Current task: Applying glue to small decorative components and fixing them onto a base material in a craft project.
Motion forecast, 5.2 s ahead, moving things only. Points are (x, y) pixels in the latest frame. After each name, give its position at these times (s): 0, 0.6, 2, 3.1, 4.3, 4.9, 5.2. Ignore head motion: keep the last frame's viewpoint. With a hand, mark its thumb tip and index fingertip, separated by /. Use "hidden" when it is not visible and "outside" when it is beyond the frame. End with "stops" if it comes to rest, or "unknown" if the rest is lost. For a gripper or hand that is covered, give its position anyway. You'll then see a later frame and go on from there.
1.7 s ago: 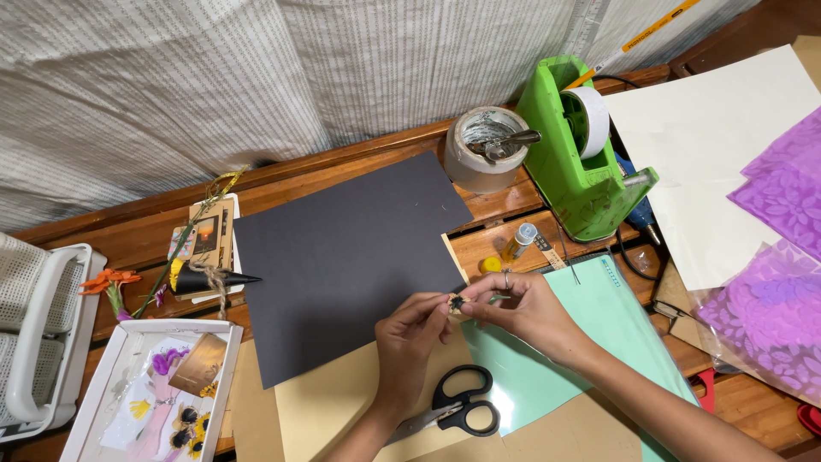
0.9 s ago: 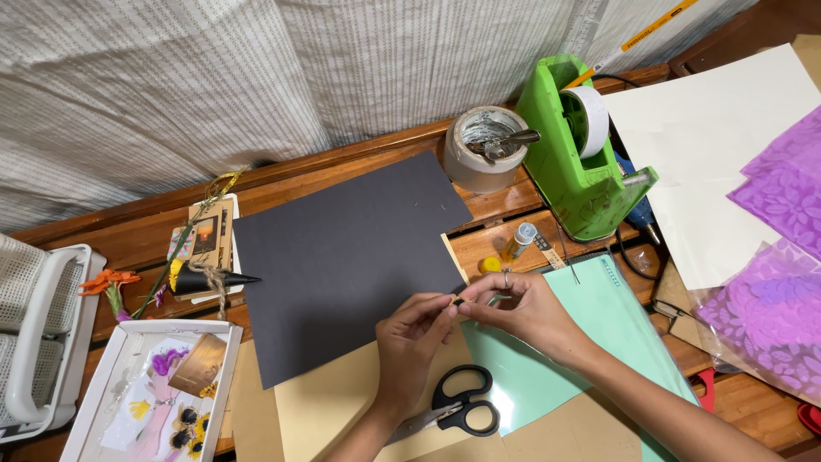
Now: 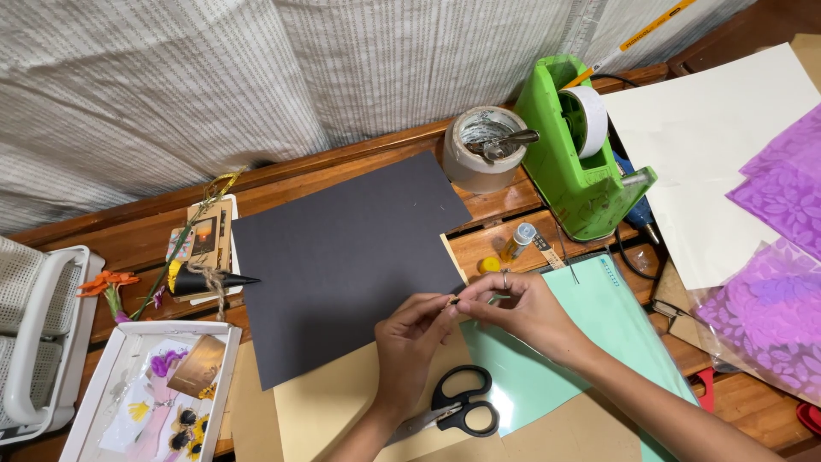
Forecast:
small tan paper flower with black center: (455, 302) (459, 303) (458, 304) (456, 304) (450, 300) (449, 300) (433, 292)
left hand: (455, 310)/(457, 303) (462, 316)/(460, 302) (460, 315)/(462, 303) (447, 306)/(455, 301) (456, 311)/(454, 315) (452, 311)/(456, 306) (436, 303)/(447, 301)
right hand: (457, 305)/(456, 306) (464, 297)/(459, 308) (462, 298)/(463, 309) (459, 306)/(456, 301) (483, 304)/(447, 285) (463, 314)/(456, 303) (482, 295)/(472, 287)

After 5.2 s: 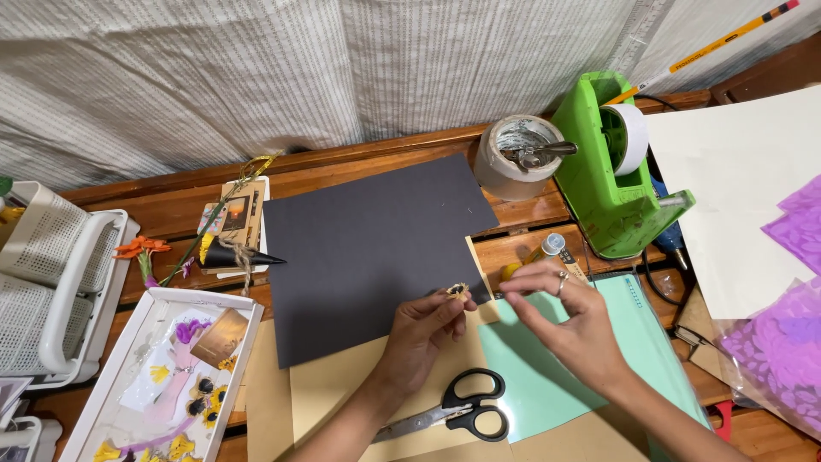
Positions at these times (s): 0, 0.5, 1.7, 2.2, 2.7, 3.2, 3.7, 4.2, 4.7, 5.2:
small tan paper flower with black center: (458, 291) (475, 304) (479, 301) (472, 297) (476, 302) (455, 287) (460, 289) (523, 392) (533, 408) (535, 418)
green and yellow glue stick: (545, 250) (545, 250) (545, 250) (545, 250) (545, 250) (545, 250) (543, 253) (612, 339) (608, 354) (588, 366)
left hand: (460, 302)/(470, 302) (477, 316)/(484, 309) (476, 313)/(481, 316) (469, 307)/(475, 309) (477, 313)/(478, 312) (456, 298)/(459, 302) (456, 298)/(457, 294) (522, 401)/(510, 389) (507, 402)/(527, 401) (512, 414)/(524, 412)
right hand: (510, 298)/(500, 289) (489, 318)/(480, 305) (488, 313)/(486, 312) (485, 316)/(478, 305) (487, 316)/(486, 313) (564, 280)/(553, 284) (541, 267)/(532, 250) (582, 358)/(598, 322) (600, 382)/(576, 339) (573, 390)/(554, 359)

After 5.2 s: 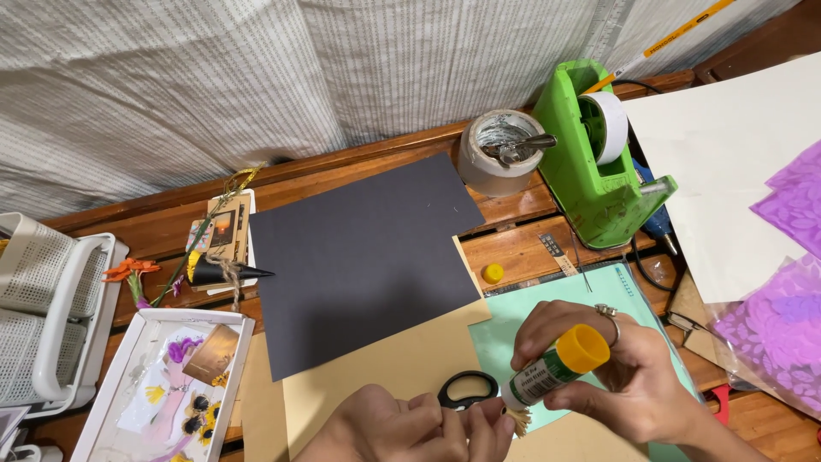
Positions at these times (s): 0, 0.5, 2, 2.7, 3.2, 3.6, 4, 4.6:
small tan paper flower with black center: (517, 418) (518, 422) (515, 433) (437, 298) (432, 297) (430, 296) (434, 304) (484, 342)
green and yellow glue stick: (557, 367) (561, 366) (574, 235) (557, 222) (520, 248) (524, 247) stops
left hand: (496, 415)/(504, 414) (489, 417)/(506, 423) (494, 438)/(498, 433) (437, 316)/(439, 316) (430, 313)/(429, 330) (429, 309)/(429, 329) (433, 317)/(443, 320) (483, 349)/(485, 337)
right hand: (544, 392)/(528, 360) (553, 394)/(534, 358) (570, 247)/(581, 234) (548, 232)/(544, 227) (520, 262)/(523, 248) (523, 268)/(529, 259) (533, 284)/(528, 260) (495, 346)/(497, 339)

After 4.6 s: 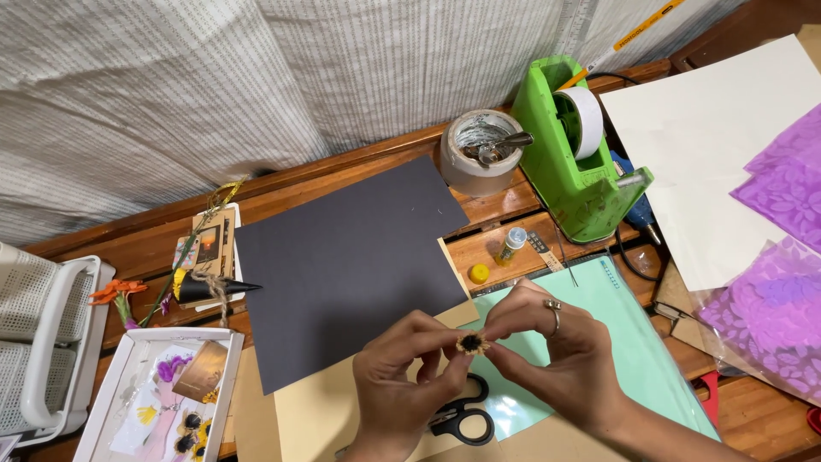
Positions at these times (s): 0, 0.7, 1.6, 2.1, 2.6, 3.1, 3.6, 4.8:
small tan paper flower with black center: (471, 343) (488, 356) (478, 340) (468, 316) (471, 330) (484, 350) (483, 345) (463, 324)
left hand: (470, 349)/(472, 338) (474, 359)/(485, 342) (472, 350)/(483, 338) (464, 330)/(479, 333) (472, 339)/(484, 330) (473, 352)/(492, 346) (478, 350)/(489, 340) (460, 333)/(478, 328)
right hand: (481, 347)/(483, 339) (491, 349)/(492, 323) (485, 340)/(485, 329) (479, 325)/(476, 312) (496, 309)/(486, 298) (500, 302)/(504, 305) (499, 303)/(501, 306) (477, 338)/(458, 302)

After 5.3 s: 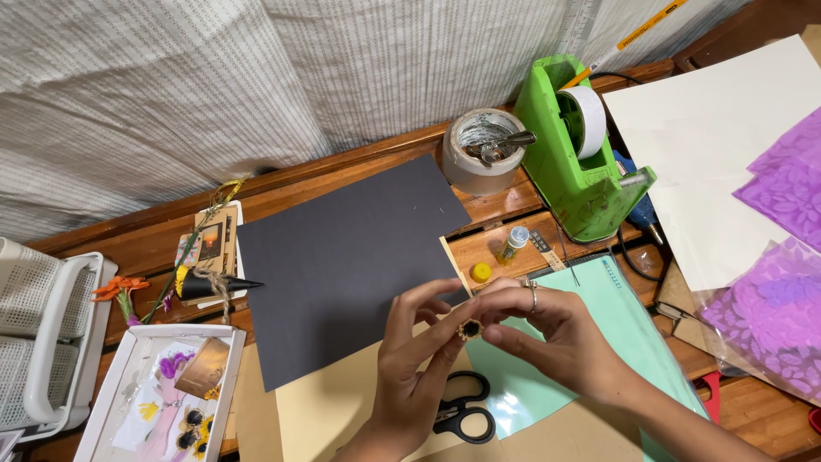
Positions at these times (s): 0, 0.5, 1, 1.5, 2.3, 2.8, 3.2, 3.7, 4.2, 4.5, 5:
small tan paper flower with black center: (471, 329) (470, 312) (469, 317) (467, 316) (465, 321) (464, 320) (466, 318) (466, 317) (464, 307) stops
left hand: (458, 330)/(478, 300) (456, 332)/(461, 308) (453, 318)/(467, 309) (456, 319)/(464, 314) (456, 316)/(462, 326) (447, 310)/(457, 327) (456, 319)/(460, 323) (461, 319)/(460, 318) (463, 322)/(462, 306) (451, 316)/(463, 301) (448, 315)/(465, 303)
right hand: (484, 332)/(465, 310) (482, 326)/(472, 302) (482, 321)/(464, 308) (477, 325)/(461, 309) (469, 333)/(460, 314) (476, 320)/(467, 323) (472, 324)/(460, 316) (472, 321)/(457, 314) (477, 313)/(464, 307) stops

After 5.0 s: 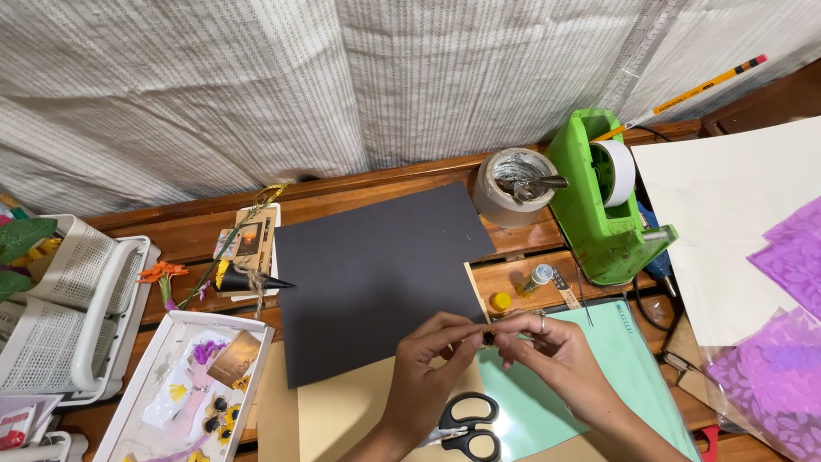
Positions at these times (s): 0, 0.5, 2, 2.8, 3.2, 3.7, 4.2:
small tan paper flower with black center: (488, 338) (487, 335) (510, 238) (519, 221) (516, 245) (500, 244) (509, 257)
left hand: (477, 340)/(493, 331) (492, 353)/(494, 325) (470, 331)/(474, 321) (479, 279)/(483, 253) (513, 260)/(519, 228) (497, 262)/(501, 244) (508, 269)/(506, 249)
right hand: (500, 339)/(487, 337) (501, 338)/(487, 331) (520, 253)/(518, 236) (521, 232)/(519, 233) (529, 249)/(486, 235) (508, 263)/(494, 249) (513, 265)/(512, 245)

